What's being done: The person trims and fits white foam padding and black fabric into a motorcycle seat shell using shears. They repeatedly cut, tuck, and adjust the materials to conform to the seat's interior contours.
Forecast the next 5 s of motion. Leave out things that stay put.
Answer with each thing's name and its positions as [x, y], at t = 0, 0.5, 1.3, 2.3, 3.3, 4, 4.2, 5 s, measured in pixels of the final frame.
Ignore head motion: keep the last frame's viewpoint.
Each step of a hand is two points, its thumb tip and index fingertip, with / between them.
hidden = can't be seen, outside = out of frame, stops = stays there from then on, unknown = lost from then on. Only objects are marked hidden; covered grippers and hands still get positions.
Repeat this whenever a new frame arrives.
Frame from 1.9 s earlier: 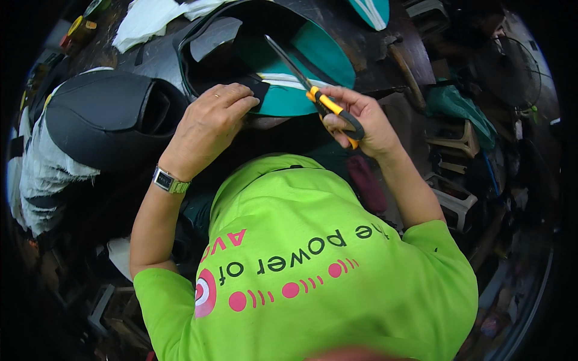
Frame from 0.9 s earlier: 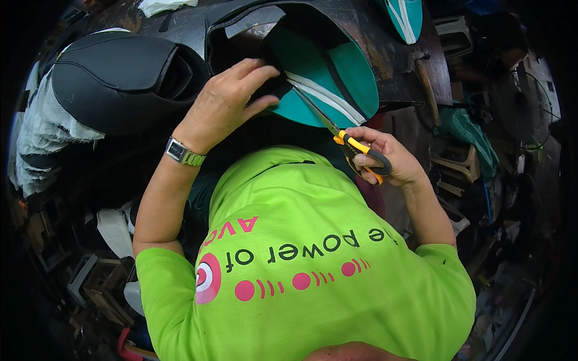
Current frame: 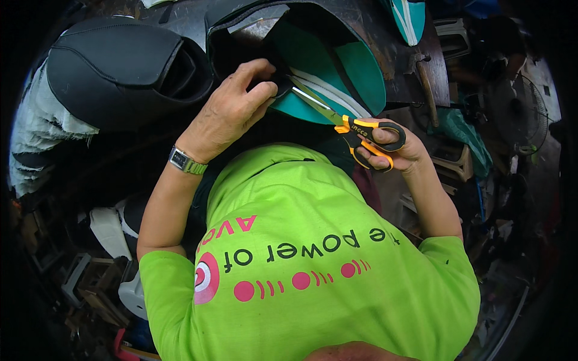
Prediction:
orange and black scissors: [345, 125] [341, 130] [369, 32] [345, 28] [362, 101] [362, 109] [366, 115] [389, 57]
teal and black fabric shell: [294, 63] [295, 61] [303, 81] [304, 87] [299, 81] [298, 86] [307, 90] [330, 70]
left hand: [265, 98]/[271, 87] [265, 100]/[272, 89] [331, 36]/[341, 33] [307, 54]/[309, 51] [321, 39]/[322, 36] [321, 50]/[330, 45] [326, 29]/[360, 14] [321, 16]/outside
right hand: [377, 129]/[349, 136] [364, 147]/[344, 131] [344, 57]/[354, 28] [331, 55]/[342, 28] [372, 128]/[372, 93] [369, 134]/[368, 104] [370, 141]/[366, 115] [387, 76]/[393, 62]

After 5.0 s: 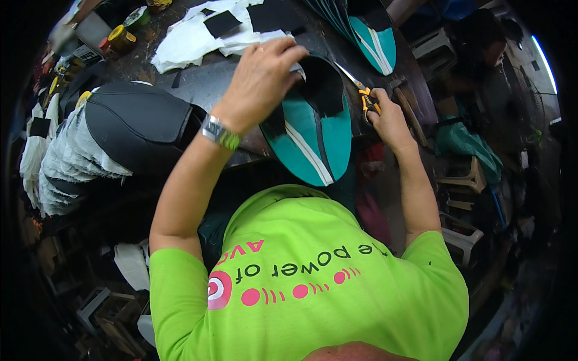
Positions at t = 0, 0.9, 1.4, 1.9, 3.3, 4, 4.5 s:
teal and black fabric shell: [309, 117] [294, 108] [294, 100] [295, 91] stops
white cloth with black patch: [275, 23] [217, 20] [243, 156] [300, 165] [295, 128] [297, 130] [300, 131]
left hand: [294, 72]/[304, 50] [281, 148]/[286, 134] [243, 173]/[193, 89] [269, 155]/[254, 139] [269, 131]/[275, 120] [268, 130]/[275, 117] [282, 130]/[287, 114]
right hand: [369, 110]/[373, 95] [213, 7]/[217, 8] [328, 93]/[320, 80] [329, 149]/[327, 118] [331, 116]/[322, 105] stops

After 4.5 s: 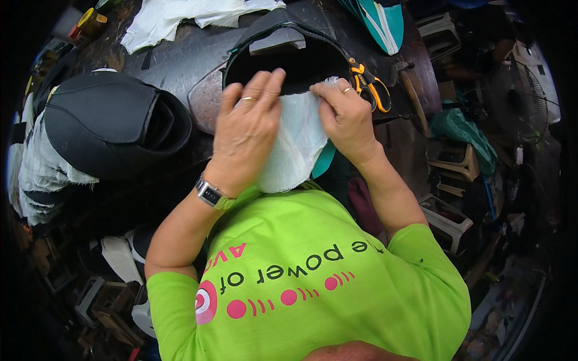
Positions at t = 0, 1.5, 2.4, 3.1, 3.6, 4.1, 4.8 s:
teal and black fabric shell: [289, 72] [220, 90] [280, 89] [280, 91] [281, 91] [279, 93] [281, 89]
white cloth with black patch: [291, 122] [244, 152] [281, 151] [271, 147] [272, 149] [271, 155] [284, 143]
left hand: [269, 113]/[274, 95] [251, 100]/[250, 69] [315, 146]/[296, 106] [284, 130]/[287, 110] [281, 136]/[280, 124] [281, 143]/[283, 134] [307, 185]/[315, 120]
right hand: [325, 99]/[314, 84] [271, 146]/[266, 78] [314, 125]/[301, 70] [319, 117]/[316, 107] [318, 91]/[317, 83] [314, 105]/[303, 87] [311, 91]/[307, 81]

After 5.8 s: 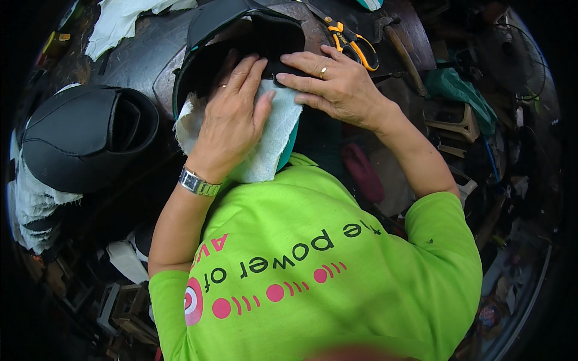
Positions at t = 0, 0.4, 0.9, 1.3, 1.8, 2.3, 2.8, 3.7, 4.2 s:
teal and black fabric shell: [246, 59] [244, 60] [239, 68] [238, 52] [242, 46] stops
white cloth with black patch: [266, 122] [260, 123] [258, 121] [275, 81] [294, 46] [293, 43] stops
left hand: [267, 94]/[265, 60] [250, 81]/[265, 50] [270, 64]/[269, 23] [204, 112]/[214, 79] [227, 96]/[228, 85] [250, 107]/[242, 102] [247, 102]/[239, 93] [250, 93]/[231, 71] [236, 79]/[227, 77]
right hand: [303, 94]/[282, 80] [290, 105]/[276, 78] [306, 98]/[330, 47] [303, 5]/outside [251, 113]/[242, 74] [264, 77]/[259, 62] [263, 72]/[257, 59] [259, 76]/[254, 62] [258, 83]/[251, 66]

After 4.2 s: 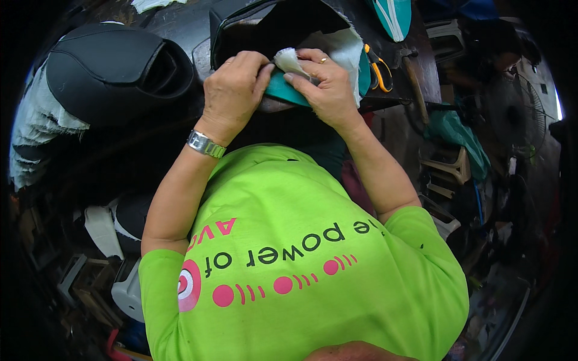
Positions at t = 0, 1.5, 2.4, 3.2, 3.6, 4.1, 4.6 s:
white cloth with black patch: [327, 49] [314, 84] [312, 73] [319, 89] [312, 92] [307, 94] [319, 71]
left hand: [271, 69]/[263, 64] [261, 75]/[254, 48] [259, 111]/[265, 75] [260, 80]/[258, 65] [256, 82]/[253, 67] [246, 101]/[249, 79] [239, 52]/[248, 15]
right hand: [288, 78]/[286, 61] [275, 58]/[270, 47] [318, 122]/[296, 98] [275, 73]/[269, 59] [275, 72]/[271, 66] [272, 96]/[270, 86] [259, 138]/[240, 84]

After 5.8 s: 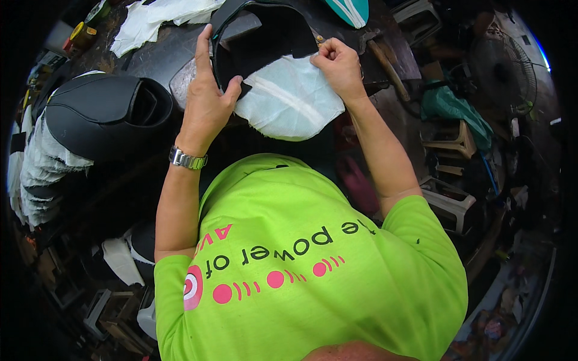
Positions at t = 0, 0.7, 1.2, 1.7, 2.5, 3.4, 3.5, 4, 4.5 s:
teal and black fabric shell: [269, 54] [255, 59] [259, 59] [246, 68] [229, 73] [239, 72] [238, 72] [237, 68] [261, 46]
white cloth with black patch: [287, 88] [271, 97] [271, 97] [271, 97] [246, 114] [248, 114] [247, 114] [245, 116] [294, 75]
wooden-handled hammer: [384, 60] [384, 60] [376, 25] [255, 57] [258, 36] [279, 42] [282, 43] [291, 80] [306, 72]
left hand: [239, 77]/[203, 29] [231, 71]/[192, 27] [208, 32]/outside [198, 40]/[218, 4] [208, 25]/[218, 13] [241, 23]/[231, 22] [241, 22]/[231, 18] [238, 9]/[237, 1] [211, 38]/[211, 16]
right hand: [307, 56]/[318, 55] [339, 56]/[346, 28] [364, 44]/[364, 21] [252, 72]/[247, 51] [256, 60]/[250, 39] [279, 58]/[281, 43] [286, 58]/[286, 39] [292, 91]/[289, 71] [295, 89]/[294, 73]

